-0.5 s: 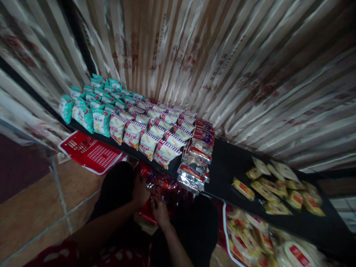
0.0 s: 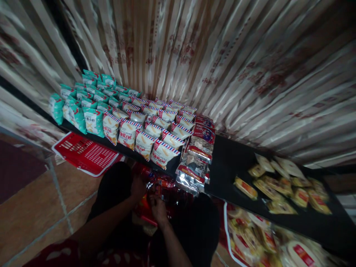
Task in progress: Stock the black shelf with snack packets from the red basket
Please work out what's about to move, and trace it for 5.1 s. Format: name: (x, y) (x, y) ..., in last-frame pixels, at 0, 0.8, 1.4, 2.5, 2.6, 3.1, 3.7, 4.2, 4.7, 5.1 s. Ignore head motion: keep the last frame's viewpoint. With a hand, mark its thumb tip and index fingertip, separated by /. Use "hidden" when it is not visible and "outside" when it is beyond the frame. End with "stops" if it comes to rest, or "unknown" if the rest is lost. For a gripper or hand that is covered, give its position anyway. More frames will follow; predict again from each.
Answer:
red and silver snack packet: (154, 193) (160, 192) (179, 201) (196, 202) (197, 201) (200, 179) (198, 152) (197, 151) stops
left hand: (145, 181)/(144, 176) (145, 195)/(153, 192) (168, 234)/(172, 213) (192, 231)/(191, 214) (196, 230)/(194, 220) (199, 194)/(193, 181) (202, 167)/(198, 154) (201, 163)/(198, 154) (200, 165)/(197, 155) (199, 168)/(197, 157)
right hand: (152, 198)/(148, 197) (159, 214)/(156, 208) (194, 237)/(181, 222) (232, 234)/(214, 213) (234, 230)/(222, 206) (233, 179)/(239, 171) (215, 145)/(216, 137) (214, 146)/(212, 141) (212, 144)/(211, 140) (209, 143)/(211, 138)

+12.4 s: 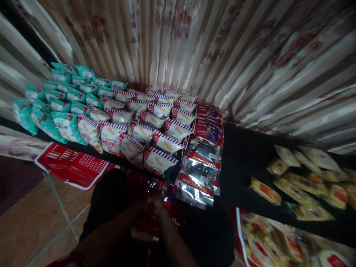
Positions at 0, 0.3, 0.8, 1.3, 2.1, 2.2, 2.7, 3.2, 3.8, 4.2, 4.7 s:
red and silver snack packet: hidden hidden (163, 189) (150, 195) (172, 187) (179, 187) (201, 189) (210, 177) (225, 140) (209, 126) (204, 118)

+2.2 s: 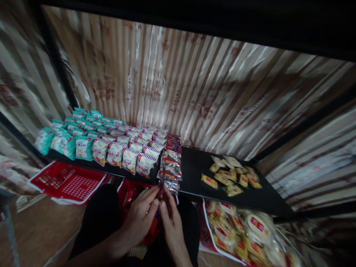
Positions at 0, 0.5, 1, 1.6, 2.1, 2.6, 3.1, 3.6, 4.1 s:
red and silver snack packet: (161, 188) (177, 188) (182, 177) (187, 153) (178, 146) (175, 141) stops
left hand: (157, 199)/(163, 188) (163, 195)/(168, 182) (175, 179)/(171, 171) (166, 176)/(171, 167) (177, 163)/(182, 154) (177, 153)/(180, 143) (177, 152)/(180, 145) (177, 152)/(180, 147) (177, 155)/(181, 152)
right hand: (162, 202)/(164, 189) (184, 184)/(179, 185) (189, 179)/(194, 175) (191, 154)/(196, 150) (182, 145)/(185, 141) (181, 140)/(181, 138) (176, 137)/(174, 136) (172, 136)/(172, 138) (176, 136)/(175, 135)

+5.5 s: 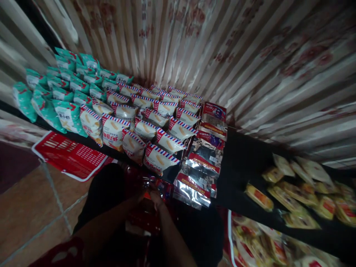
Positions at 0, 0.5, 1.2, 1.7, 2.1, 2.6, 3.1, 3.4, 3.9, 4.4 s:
red and silver snack packet: hidden hidden (148, 197) (129, 243) outside (207, 241) (239, 162) (229, 138) (217, 127) (218, 126)

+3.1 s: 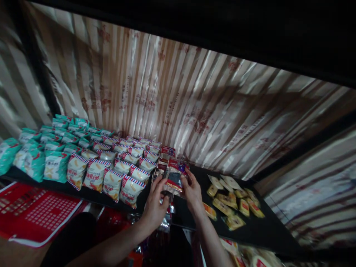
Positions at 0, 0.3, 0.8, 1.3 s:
red and silver snack packet: (175, 177) (171, 165) (167, 160) (168, 159)
left hand: (165, 198)/(168, 182) (166, 182)/(171, 173) (162, 178)/(166, 170) (164, 179)/(167, 171)
right hand: (182, 175)/(184, 169) (178, 163)/(178, 159) (172, 163)/(172, 161) (164, 159)/(166, 155)

